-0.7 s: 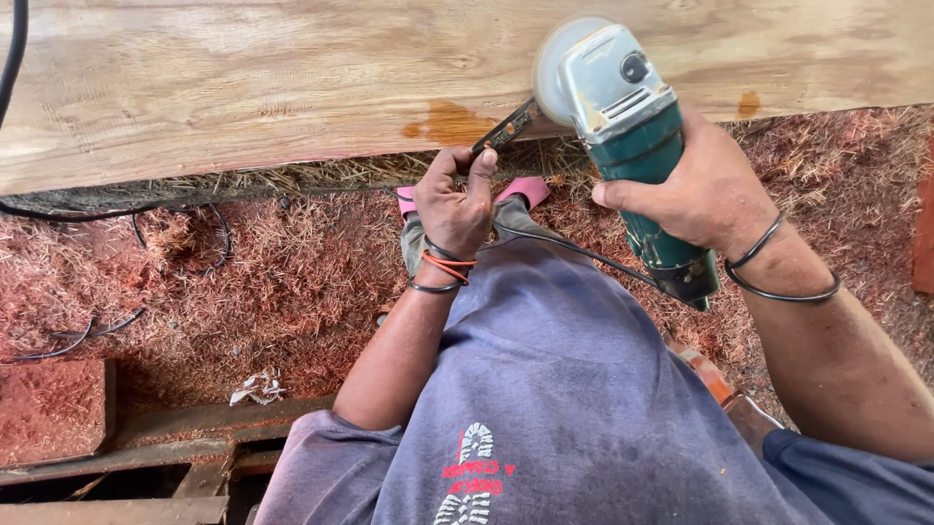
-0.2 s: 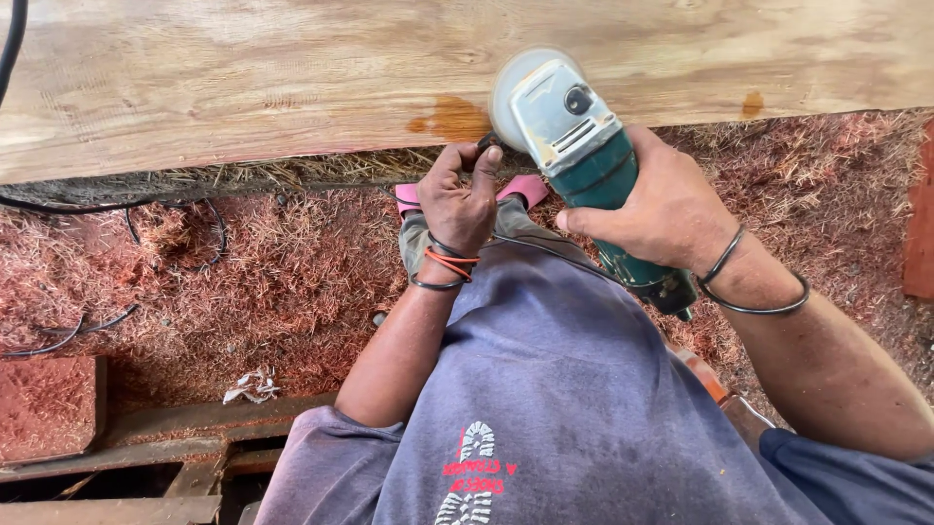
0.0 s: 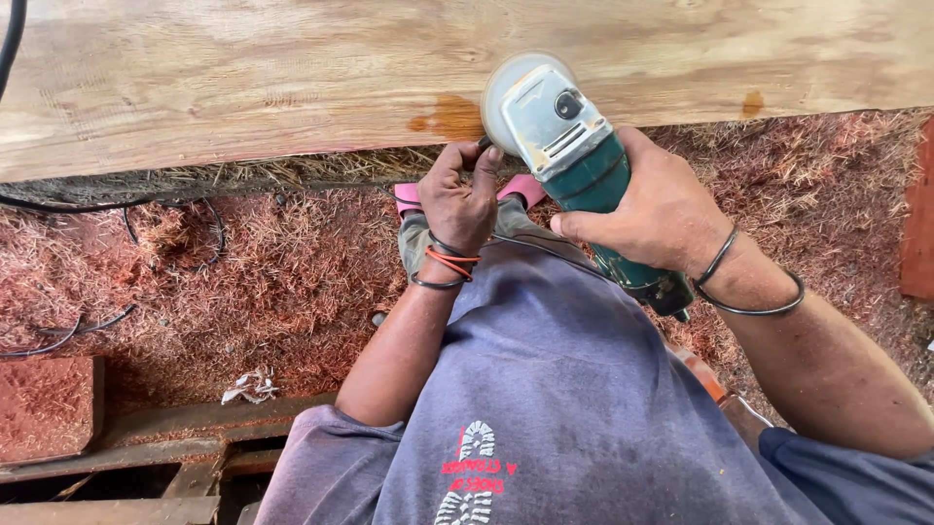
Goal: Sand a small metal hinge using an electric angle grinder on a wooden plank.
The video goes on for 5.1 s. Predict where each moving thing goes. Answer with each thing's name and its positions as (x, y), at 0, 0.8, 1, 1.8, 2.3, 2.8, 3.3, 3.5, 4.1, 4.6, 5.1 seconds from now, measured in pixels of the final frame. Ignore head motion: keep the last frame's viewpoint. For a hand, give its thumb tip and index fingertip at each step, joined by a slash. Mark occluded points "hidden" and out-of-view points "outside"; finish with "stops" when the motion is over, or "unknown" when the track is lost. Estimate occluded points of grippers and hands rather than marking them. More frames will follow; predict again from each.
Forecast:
teal and silver angle grinder: (585, 175) (613, 163) (626, 156) (644, 143) (644, 144) (640, 144) (598, 168) (594, 170) (615, 163) (632, 156) (643, 152)
small dark metal hinge: (486, 143) (502, 134) (506, 131) (510, 123) (508, 126) (511, 123) (496, 138) (495, 140) (503, 136) (511, 134) (516, 132)
right hand: (568, 226)/(590, 155) (590, 210)/(615, 145) (600, 203)/(617, 145) (614, 190)/(629, 134) (613, 193)/(629, 135) (610, 192)/(624, 137) (582, 218)/(605, 153) (579, 221)/(604, 154) (592, 213)/(612, 149) (608, 205)/(623, 149) (616, 199)/(628, 143)

